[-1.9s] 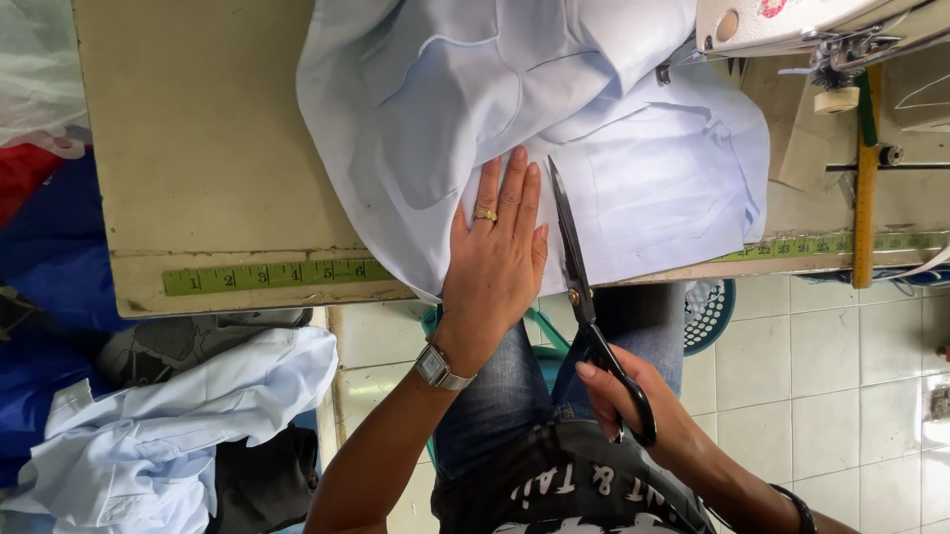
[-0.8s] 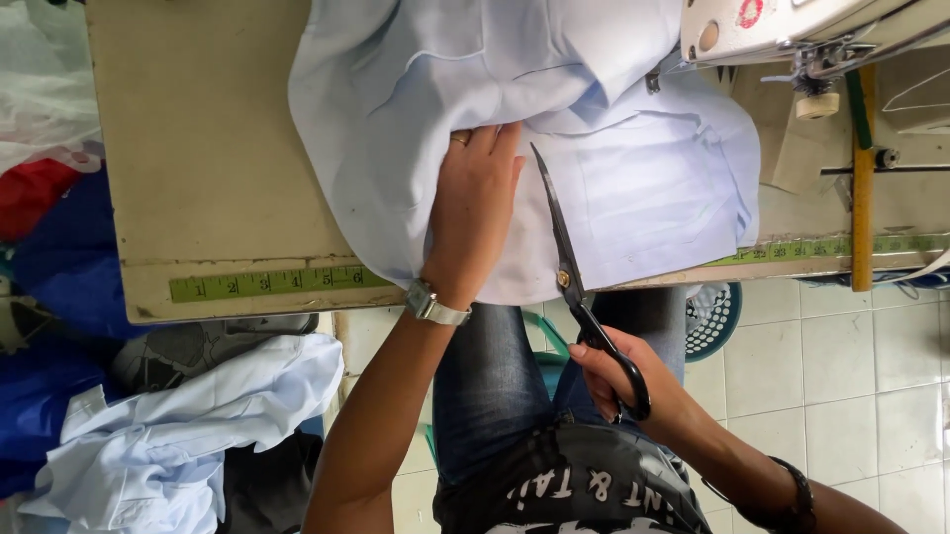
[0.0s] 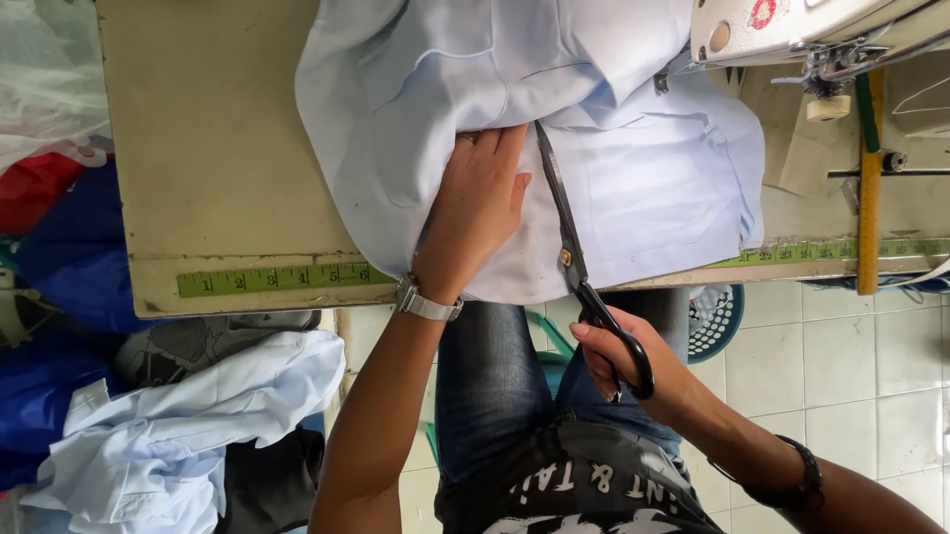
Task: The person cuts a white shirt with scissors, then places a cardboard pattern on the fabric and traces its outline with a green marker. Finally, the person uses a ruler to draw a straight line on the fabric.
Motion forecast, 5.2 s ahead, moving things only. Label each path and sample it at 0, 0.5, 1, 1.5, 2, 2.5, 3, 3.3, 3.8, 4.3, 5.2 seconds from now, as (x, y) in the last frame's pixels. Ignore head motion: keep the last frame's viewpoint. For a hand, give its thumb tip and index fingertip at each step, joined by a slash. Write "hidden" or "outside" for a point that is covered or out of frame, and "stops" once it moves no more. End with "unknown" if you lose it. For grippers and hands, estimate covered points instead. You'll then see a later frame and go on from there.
white shirt: (502, 96) (505, 95) (507, 91) (542, 73) (555, 79) (561, 89) (720, 66) (679, 100) (611, 107) (545, 100) (553, 90)
black tailor's scissors: (576, 276) (576, 267) (585, 280) (854, 252) (862, 122) (851, 140) stops
small white fabric piece: hidden hidden hidden (663, 209) (663, 209) (663, 209) (751, 350) outside outside outside outside
left hand: (526, 173)/(531, 101) (524, 181)/(530, 102) (524, 184)/(526, 101) (561, 199)/(563, 124) (650, 246)/(647, 198) (650, 207)/(637, 205) (803, 319)/(797, 291) (733, 283)/(733, 270) (568, 257)/(571, 237) (616, 248)/(599, 181) (498, 19)/outside
right hand: (572, 326)/(591, 358) (571, 315)/(599, 352) (573, 331)/(593, 371) (824, 297)/(841, 311) (828, 133)/(869, 120) (810, 239)/(819, 225) (820, 316)/(813, 310) outside outside unknown

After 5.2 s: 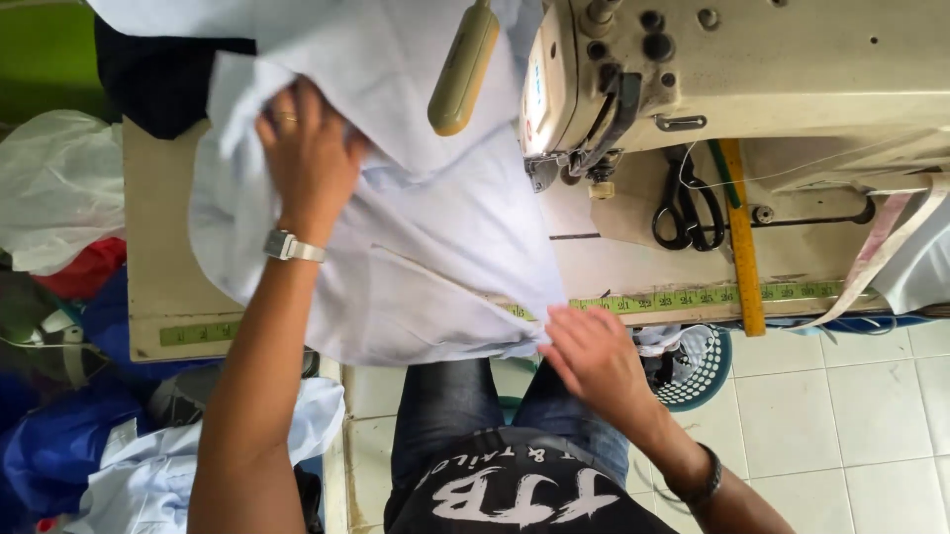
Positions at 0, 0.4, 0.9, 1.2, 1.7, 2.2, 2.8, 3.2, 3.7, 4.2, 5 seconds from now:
white shirt: (393, 185) (375, 194) (362, 179) (351, 172) (342, 174) (342, 165) (333, 156) (354, 162) (347, 184) (339, 185) (328, 153)
brown cardboard pocket pattern: (631, 205) (631, 205) (631, 205) (631, 205) (631, 205) (631, 205) (631, 205) (629, 198) (642, 184) (583, 298) (389, 246)
left hand: (363, 139)/(340, 115) (376, 153)/(315, 105) (301, 162)/(296, 133) (306, 195)/(278, 157) (291, 169)/(272, 132) (248, 197)/(222, 166) (234, 169)/(233, 142) (223, 185)/(248, 172) (265, 274)/(279, 253) (370, 294)/(342, 249) (234, 215)/(214, 179)
right hand: (541, 349)/(539, 334) (483, 262)/(478, 223) (477, 226)/(449, 212) (424, 197)/(418, 186) (430, 247)/(425, 229) (384, 133)/(388, 91) (423, 210)/(415, 175) (588, 232)/(622, 221) (657, 225)/(647, 217) (627, 313)/(617, 295) (427, 256)/(426, 225)

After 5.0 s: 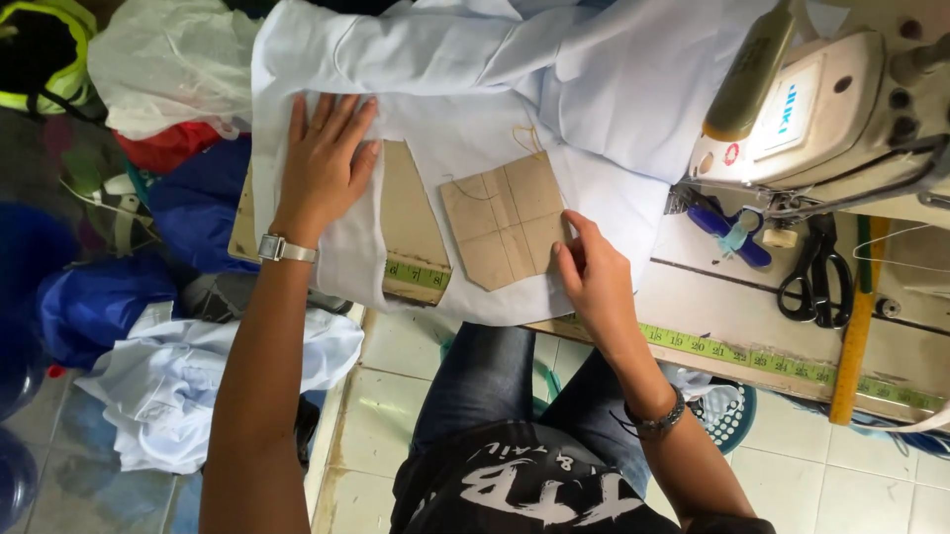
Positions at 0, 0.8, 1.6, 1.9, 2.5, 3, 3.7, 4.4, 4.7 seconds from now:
white shirt: (475, 111) (479, 137) (472, 132) (466, 120) (467, 124) (467, 124) (479, 126) (480, 145) (478, 125)
brown cardboard pocket pattern: (506, 223) (508, 223) (495, 225) (487, 217) (478, 215) (466, 227) (534, 256) (799, 283) (799, 283)
left hand: (378, 146)/(374, 104) (465, 288)/(459, 264) (407, 249)/(404, 227) (342, 150)/(324, 109) (469, 227)/(471, 187) (470, 251)/(473, 209) (494, 284)/(487, 238) (441, 242)/(451, 241) (430, 219)/(444, 216)
right hand: (560, 248)/(568, 217) (556, 247)/(568, 218) (489, 262)/(479, 220) (478, 252)/(471, 207) (481, 244)/(469, 208) (517, 235)/(538, 189) (608, 267)/(614, 236) (620, 245)/(628, 209) (604, 203)/(614, 180)

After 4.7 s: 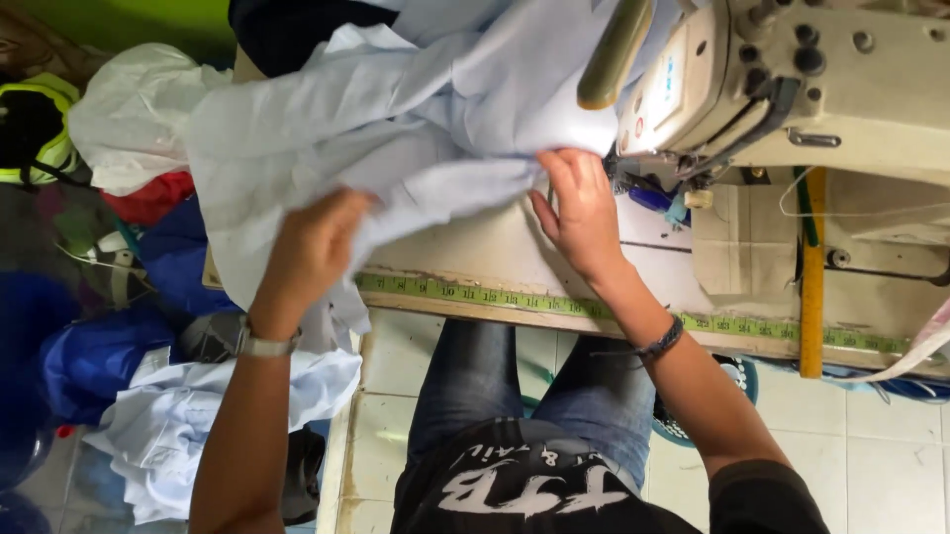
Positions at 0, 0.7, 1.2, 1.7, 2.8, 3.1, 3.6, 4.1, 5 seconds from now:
white shirt: (416, 133) (431, 156) (417, 142) (451, 128) (442, 166) (453, 164) (463, 162) (460, 172) (446, 170)
left hand: (364, 217)/(378, 214) (401, 125)/(379, 106) (295, 175)/(294, 152) (175, 91)/(179, 89) (234, 285)/(254, 291) (238, 284)/(253, 289) (364, 189)/(362, 151) (338, 148)/(322, 106) (351, 209)/(327, 166)
right hand: (538, 188)/(541, 165) (573, 296)/(579, 285) (409, 134)/(406, 91) (446, 139)/(452, 86) unknown

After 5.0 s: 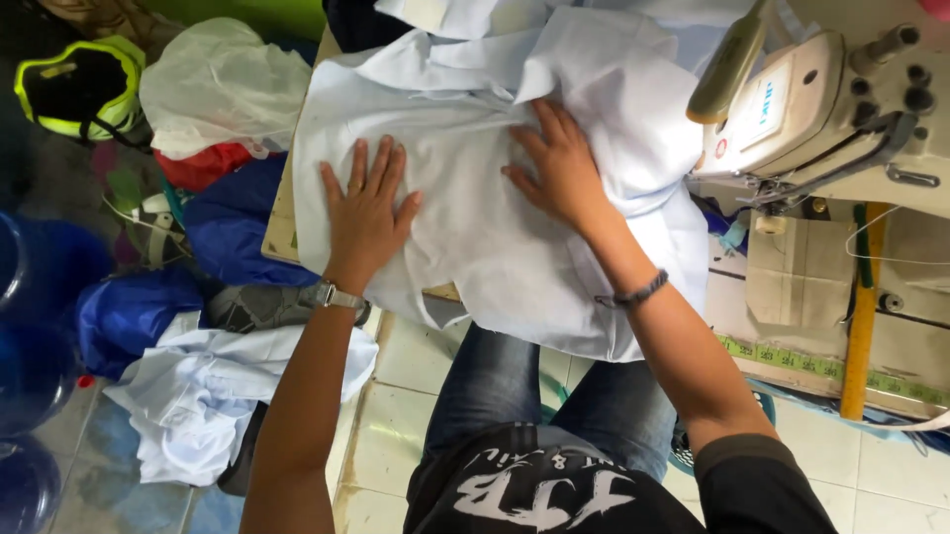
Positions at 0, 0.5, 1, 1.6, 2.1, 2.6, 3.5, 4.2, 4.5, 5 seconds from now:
white shirt: (505, 171) (512, 177) (519, 174) (504, 171) (495, 159) (505, 164) (498, 145) (500, 153) (504, 163) (500, 169)
brown cardboard pocket pattern: (797, 271) (802, 271) (808, 275) (520, 224) (470, 220) (473, 223) (483, 240) (494, 248) stops
left hand: (419, 197)/(401, 152) (440, 205)/(447, 189) (538, 271)/(528, 212) (445, 212)/(452, 191) (403, 190)/(414, 166) (449, 233)/(445, 197) (497, 254)/(499, 212) (509, 265)/(510, 221) (496, 260)/(493, 223) (363, 172)/(344, 135)
right hand: (512, 176)/(512, 138) (778, 317)/(772, 265) (801, 322)/(787, 282) (549, 274)/(512, 252) (484, 265)/(448, 237) (538, 202)/(528, 171) (455, 62)/(476, 35) (544, 206)/(551, 160) (543, 216)/(549, 169) (539, 221)/(543, 179)

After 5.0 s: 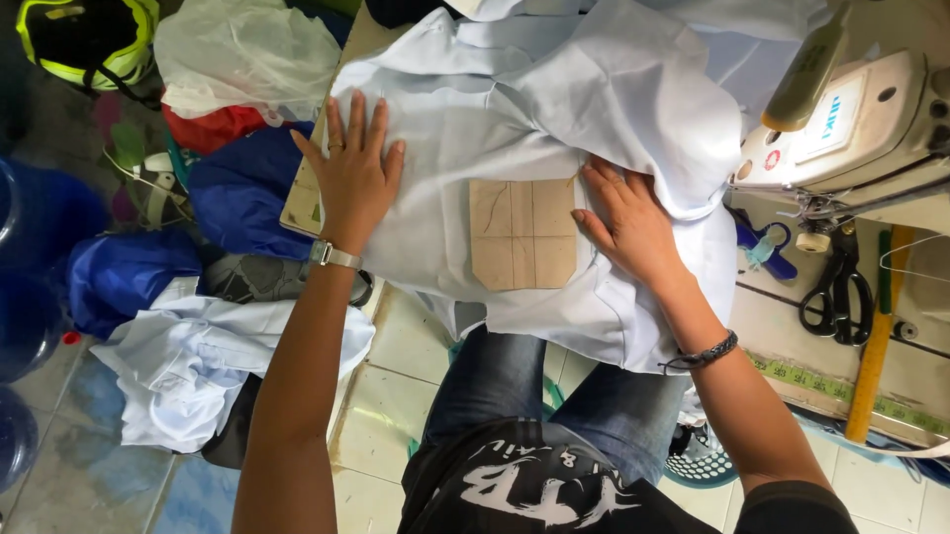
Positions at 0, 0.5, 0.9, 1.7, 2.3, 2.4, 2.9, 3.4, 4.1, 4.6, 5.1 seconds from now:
brown cardboard pocket pattern: (522, 234) (506, 238) (504, 237) (502, 230) (493, 207) stops
left hand: (402, 144)/(387, 102) (394, 150)/(395, 122) (491, 257)/(491, 238) (472, 181)/(480, 167) (463, 191)/(470, 161) (466, 195)/(470, 164) (430, 185)/(438, 170) (520, 218)/(519, 180) (533, 239)/(521, 182) (534, 240)/(522, 185) (524, 225)/(511, 194)
right hand: (579, 212)/(587, 170) (549, 218)/(549, 196) (492, 170)/(496, 167) (540, 219)/(553, 175) (531, 195)/(544, 161) (533, 196)/(544, 164) (489, 244)/(490, 190) (497, 243)/(499, 197) (556, 145)/(548, 133) (532, 137)/(519, 127) (575, 171)/(550, 140)

